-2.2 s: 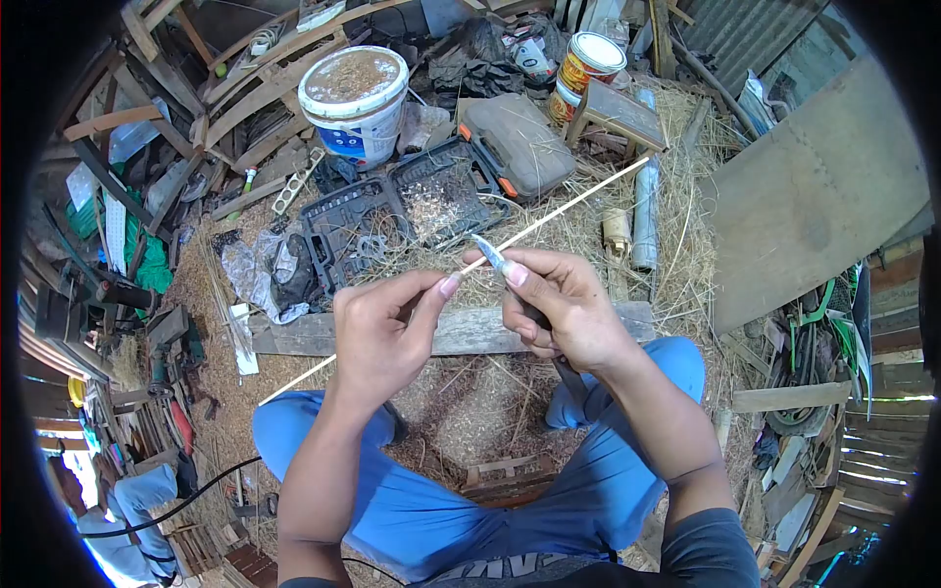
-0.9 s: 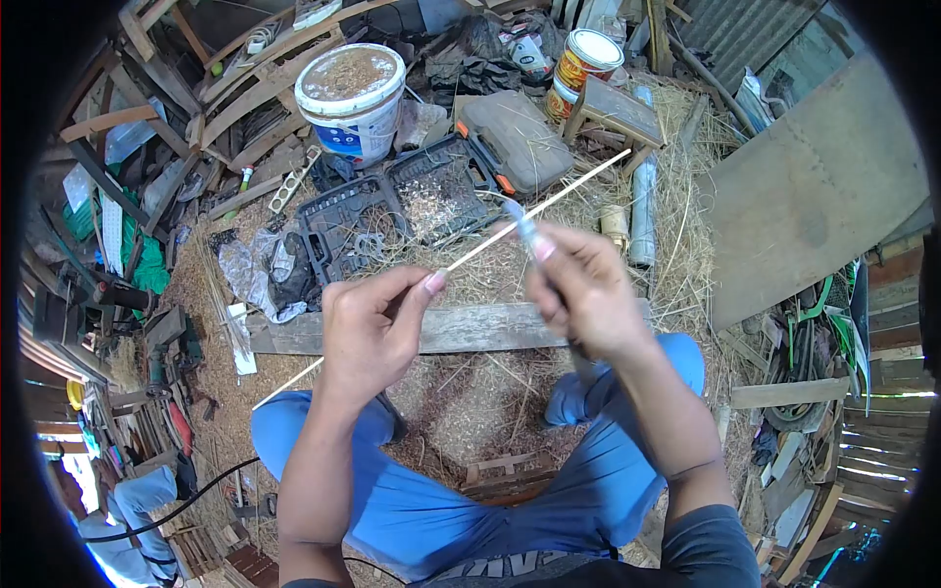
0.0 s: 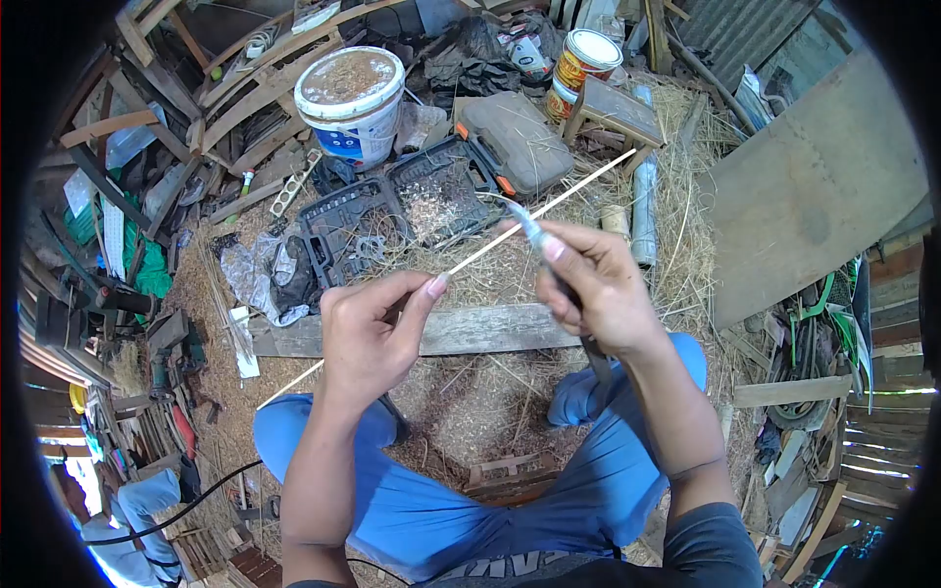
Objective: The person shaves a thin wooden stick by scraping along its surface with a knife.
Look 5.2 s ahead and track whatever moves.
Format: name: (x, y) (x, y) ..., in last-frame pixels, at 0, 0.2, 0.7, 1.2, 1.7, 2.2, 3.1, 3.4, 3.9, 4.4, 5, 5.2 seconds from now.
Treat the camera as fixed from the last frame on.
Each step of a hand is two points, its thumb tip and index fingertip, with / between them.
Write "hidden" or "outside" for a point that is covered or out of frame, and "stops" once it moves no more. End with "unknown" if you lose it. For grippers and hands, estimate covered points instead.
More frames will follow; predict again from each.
thin wooden stick: (448, 273) (442, 276) (445, 275) (446, 273) (437, 269) (434, 253) (412, 217) (417, 227) (442, 249) (455, 259) (462, 262) (462, 263)
knife with dark handle: (563, 287) (616, 254) (556, 299) (543, 307) (596, 265) (624, 218) (624, 203) (557, 243) (511, 302) (522, 305) stops
left hand: (435, 279)/(430, 285) (427, 280)/(422, 285) (432, 280)/(428, 274) (430, 279)/(425, 276) (421, 279)/(416, 279) (427, 255)/(420, 253) (417, 217)/(402, 213) (420, 228)/(410, 225) (436, 254)/(434, 247) (440, 268)/(438, 263) (449, 269)/(445, 263) (451, 269)/(447, 264)
right hand: (544, 235)/(509, 226) (608, 196)/(569, 181) (530, 246)/(496, 237) (521, 255)/(488, 244) (585, 206)/(547, 192) (631, 156)/(605, 149) (659, 142)/(611, 116) (561, 183)/(543, 182) (484, 251)/(458, 237) (492, 259)/(463, 235) (490, 270)/(459, 269) (496, 263)/(466, 264)

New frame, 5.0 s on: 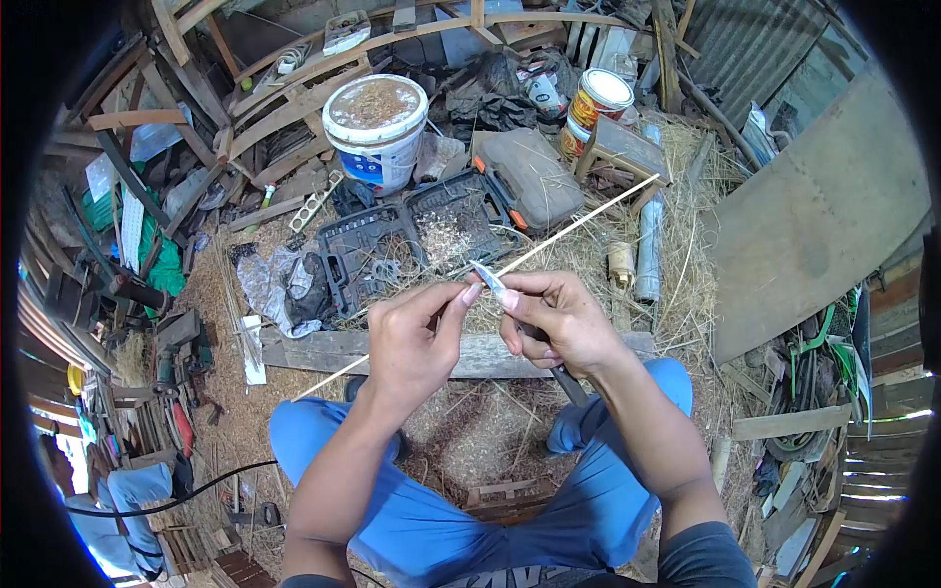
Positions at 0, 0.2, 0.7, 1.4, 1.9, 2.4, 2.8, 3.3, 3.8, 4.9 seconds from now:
knife with dark handle: (531, 329) (535, 326) (529, 336) (534, 333) (532, 327) (534, 320) (532, 323) (530, 327) (544, 311) (593, 293)
right hand: (505, 291)/(478, 289) (511, 285)/(484, 286) (502, 298)/(474, 287) (507, 296)/(481, 280) (509, 290)/(482, 279) (513, 279)/(488, 269) (513, 284)/(493, 275) (502, 288)/(484, 267) (522, 273)/(505, 259) (562, 248)/(547, 246)

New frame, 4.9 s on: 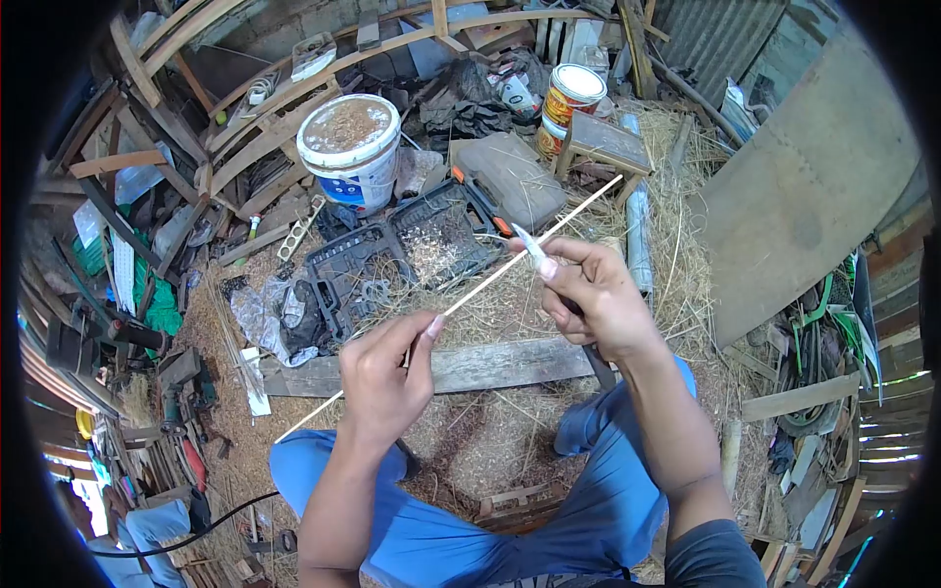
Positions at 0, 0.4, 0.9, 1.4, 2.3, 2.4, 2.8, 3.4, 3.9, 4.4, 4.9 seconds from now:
thin wooden stick: (448, 310) (448, 308) (452, 300) (456, 301) (453, 312) (458, 307) (454, 308) (449, 306) (444, 296) (432, 280) (430, 267)
knife with dark handle: (569, 304) (575, 296) (545, 327) (561, 311) (587, 298) (558, 322) (579, 300) (581, 291) (561, 311) (585, 260) (570, 254)
left hand: (431, 325)/(433, 315) (432, 322)/(432, 311) (430, 317)/(433, 303) (431, 322)/(432, 311) (428, 327)/(429, 318) (432, 327)/(433, 318) (433, 325)/(431, 318) (428, 321)/(426, 314) (426, 309)/(426, 303) (422, 288)/(418, 283) (423, 273)/(422, 265)
right hand: (531, 261)/(518, 261) (541, 256)/(526, 259) (512, 288)/(494, 287) (535, 264)/(516, 263) (553, 258)/(535, 279) (542, 270)/(524, 293) (557, 252)/(538, 273) (549, 251)/(532, 272) (544, 261)/(526, 278) (579, 199)/(565, 212) (561, 195)/(552, 199)

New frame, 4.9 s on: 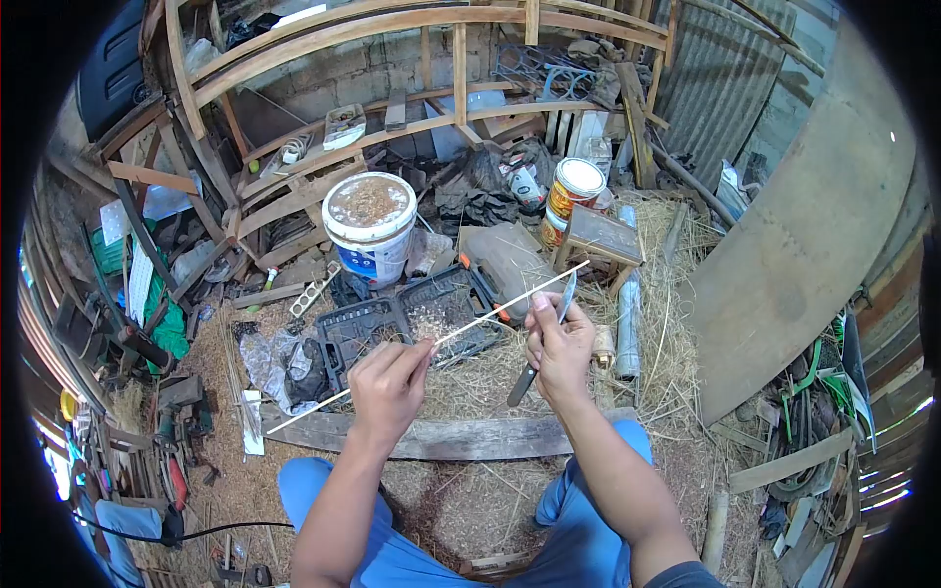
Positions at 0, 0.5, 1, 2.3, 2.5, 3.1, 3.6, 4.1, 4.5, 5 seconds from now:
thin wooden stick: (432, 344) (438, 347) (438, 350) (401, 357) (392, 357) (403, 352) (411, 349) (424, 348) (441, 357) (452, 360)
knife with dark handle: (545, 341) (542, 337) (548, 340) (542, 349) (540, 350) (554, 344) (562, 337) (489, 379) (480, 402) (492, 398)
left hand: (426, 348)/(426, 341) (433, 352)/(434, 342) (433, 354)/(432, 346) (411, 351)/(407, 347) (408, 347)/(398, 347) (411, 349)/(401, 347) (410, 351)/(404, 347) (416, 355)/(418, 344) (431, 367)/(433, 357) (433, 374)/(436, 365)
right hand: (541, 293)/(534, 296) (536, 290)/(531, 296) (551, 288)/(535, 292) (534, 299)/(526, 302) (527, 304)/(520, 305) (553, 293)/(540, 297) (571, 282)/(550, 287) (478, 343)/(467, 335) (464, 369)/(455, 350) (476, 369)/(451, 356)

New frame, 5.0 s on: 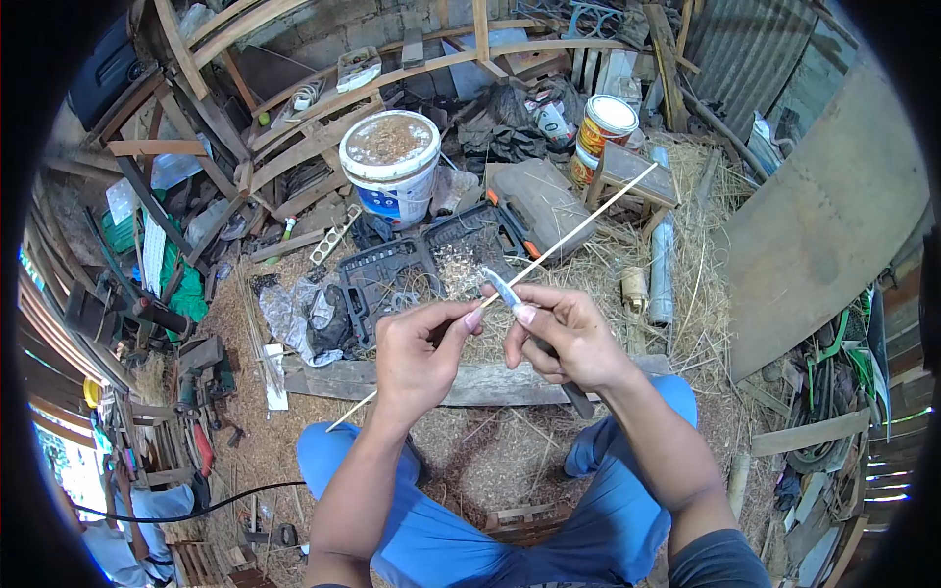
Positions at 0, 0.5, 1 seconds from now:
knife with dark handle: (540, 341) (555, 339) (594, 309)
right hand: (522, 307)/(492, 292) (534, 307)/(504, 288) (568, 280)/(541, 257)

